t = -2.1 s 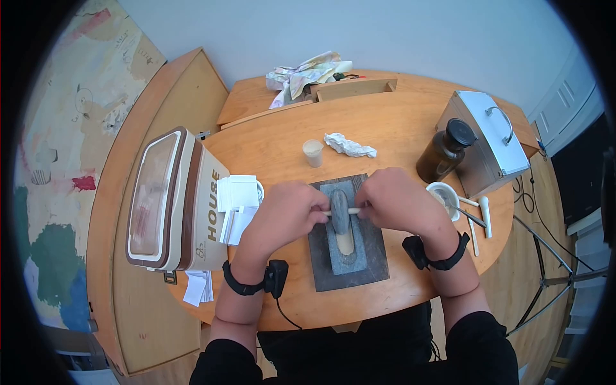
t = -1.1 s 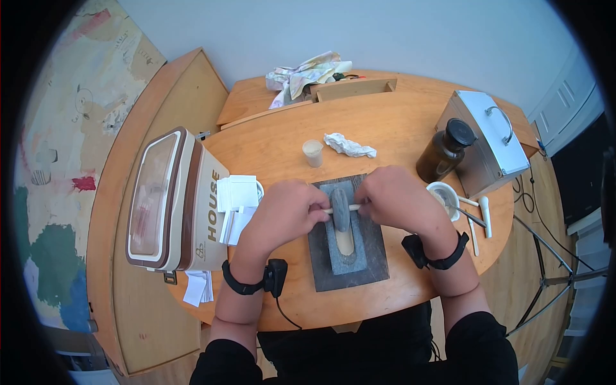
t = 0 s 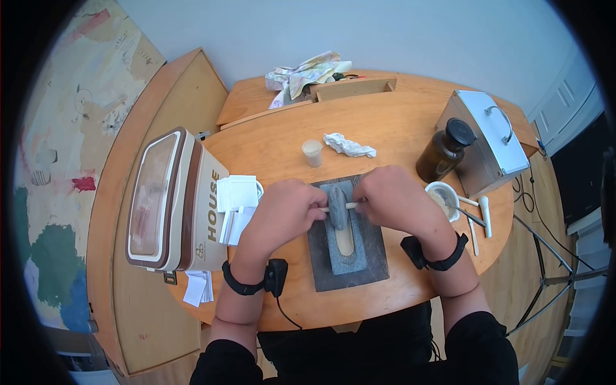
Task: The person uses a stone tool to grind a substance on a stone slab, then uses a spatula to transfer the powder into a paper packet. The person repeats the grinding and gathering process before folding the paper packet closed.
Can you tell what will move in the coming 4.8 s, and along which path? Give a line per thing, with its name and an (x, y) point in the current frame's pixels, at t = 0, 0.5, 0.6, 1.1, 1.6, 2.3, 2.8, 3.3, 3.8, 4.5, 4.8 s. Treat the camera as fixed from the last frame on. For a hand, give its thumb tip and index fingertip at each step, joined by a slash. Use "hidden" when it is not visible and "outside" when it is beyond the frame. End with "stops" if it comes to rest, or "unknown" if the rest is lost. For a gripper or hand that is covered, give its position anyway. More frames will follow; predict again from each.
stone grinding wheel with wooden axle: (338, 208) (345, 237) (346, 240) (340, 207) (345, 241) (341, 218) (341, 219) (344, 228) (343, 221) (346, 240) (340, 211)
left hand: (322, 216)/(318, 209) (327, 246)/(325, 235) (327, 250)/(324, 239) (324, 214)/(321, 206) (328, 253)/(325, 240) (327, 228)/(322, 218) (326, 229)/(322, 219) (327, 237)/(324, 227) (327, 233)/(324, 223) (329, 252)/(326, 239) (324, 222)/(321, 213)
right hand: (367, 208)/(366, 204) (373, 233)/(373, 228) (374, 236)/(374, 231) (366, 205)/(367, 200) (374, 236)/(374, 232) (368, 216)/(368, 210) (368, 218)/(368, 214) (370, 225)/(370, 220) (370, 220)/(369, 215) (374, 235)/(373, 231) (367, 213)/(368, 209)

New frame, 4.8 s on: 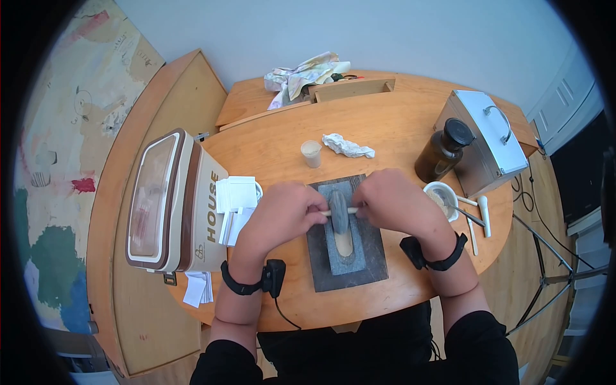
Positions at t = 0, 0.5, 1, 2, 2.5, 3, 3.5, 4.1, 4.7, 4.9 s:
stone grinding wheel with wooden axle: (339, 212) (344, 234) (339, 215) (343, 232) (341, 219) (339, 213) (339, 212) (325, 170) (297, 166) (292, 165)
thin metal spatula: hidden hidden hidden hidden hidden hidden hidden (411, 245) (417, 229) (406, 217)
left hand: (323, 223)/(320, 214) (327, 246)/(325, 234) (323, 227)/(320, 216) (328, 243)/(324, 234) (327, 231)/(322, 221) (323, 223)/(320, 214) (322, 220)/(318, 213) (309, 183)/(311, 176) (273, 183)/(281, 180) (267, 183)/(273, 182)
right hand: (365, 214)/(366, 209) (369, 233)/(369, 227) (368, 213)/(366, 209) (373, 231)/(371, 225) (369, 217)/(369, 213) (366, 219)/(365, 213) (369, 213)/(370, 206) (425, 237)/(426, 226) (426, 240)/(430, 240) (419, 232)/(417, 233)

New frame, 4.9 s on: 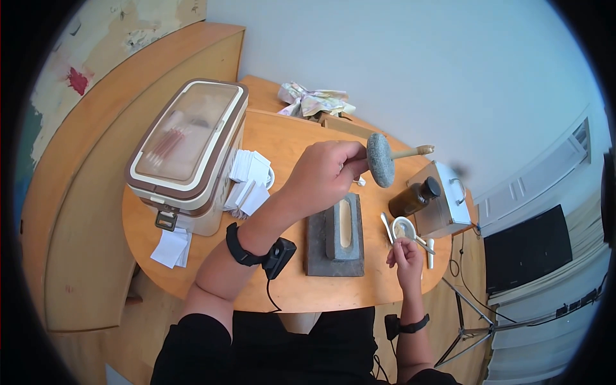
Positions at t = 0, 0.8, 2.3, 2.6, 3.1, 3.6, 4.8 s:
stone grinding wheel with wooden axle: (380, 160) (403, 214) (383, 263) stops
thin metal spatula: (388, 231) (420, 249) (412, 252) (386, 222) (356, 214) (355, 215) (352, 217)
left hand: (359, 163)/(360, 165) (392, 218)/(388, 220) (361, 243)/(363, 237) (315, 197)/(314, 190) (319, 211)/(318, 196) stops
right hand: (395, 244)/(392, 245) (424, 255)/(418, 255) (416, 260)/(412, 257) (400, 235)/(400, 232) (363, 223)/(365, 220) (359, 225)/(361, 218) (359, 228)/(360, 222)

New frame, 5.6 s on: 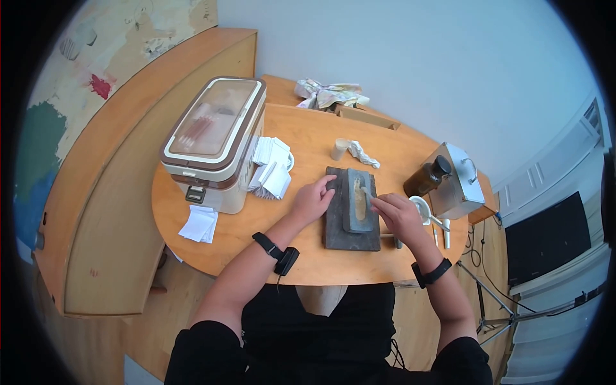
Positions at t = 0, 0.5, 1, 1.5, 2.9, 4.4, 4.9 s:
thin metal spatula: (368, 195) (371, 216) stops
right hand: (374, 211)/(375, 203) (379, 224)/(380, 219) stops

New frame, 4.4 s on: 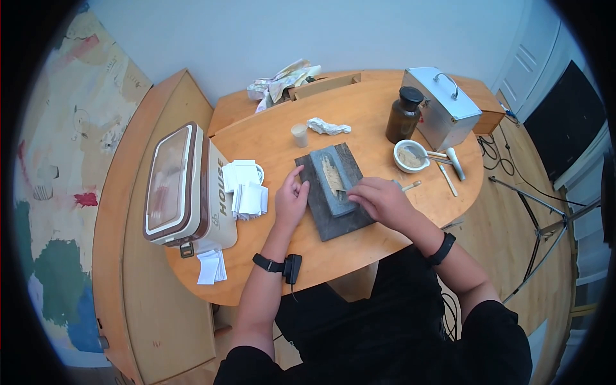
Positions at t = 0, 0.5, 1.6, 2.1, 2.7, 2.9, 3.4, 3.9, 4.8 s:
thin metal spatula: (344, 194) (344, 200) (337, 177) (334, 174) (332, 176) (332, 165) (329, 167) (333, 177) (357, 176)
left hand: (307, 183)/(302, 168) (307, 184)/(302, 168) (301, 178)/(302, 184) (304, 181)/(302, 176) (305, 181)/(302, 175) (305, 181)/(302, 175) (304, 180)/(301, 174) (297, 209)/(295, 200) (221, 265)/(204, 257)
right hand: (353, 201)/(353, 196) (354, 204)/(354, 199) (343, 190)/(344, 185) (346, 186)/(342, 178) (344, 184)/(340, 178) (343, 181)/(340, 174) (344, 181)/(339, 174) (343, 181)/(339, 175) (375, 183)/(371, 179)

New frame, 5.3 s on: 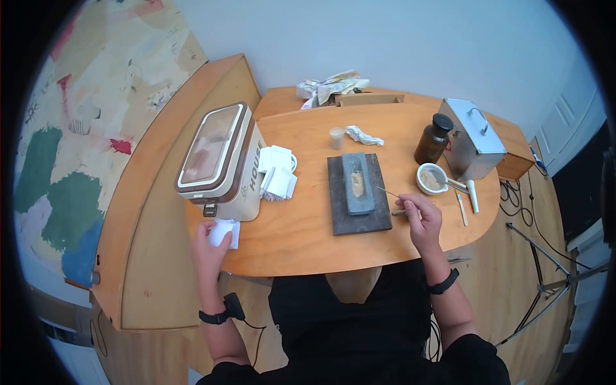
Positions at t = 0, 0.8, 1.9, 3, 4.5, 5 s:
thin metal spatula: (390, 193) (378, 224) (377, 221) hidden hidden hidden
white folded paper packet: (221, 232) (342, 223) (356, 225) (354, 226) (347, 233) (345, 230)
left hand: (230, 236)/(216, 223) (346, 235)/(338, 203) (356, 239)/(352, 205) (353, 238)/(346, 204) (365, 244)/(362, 227) (356, 230)/(352, 215)
right hand: (407, 201)/(400, 197) (388, 232)/(383, 226) (397, 213)/(382, 216) (375, 230)/(371, 224) (375, 239)/(372, 233) (368, 242)/(367, 234)

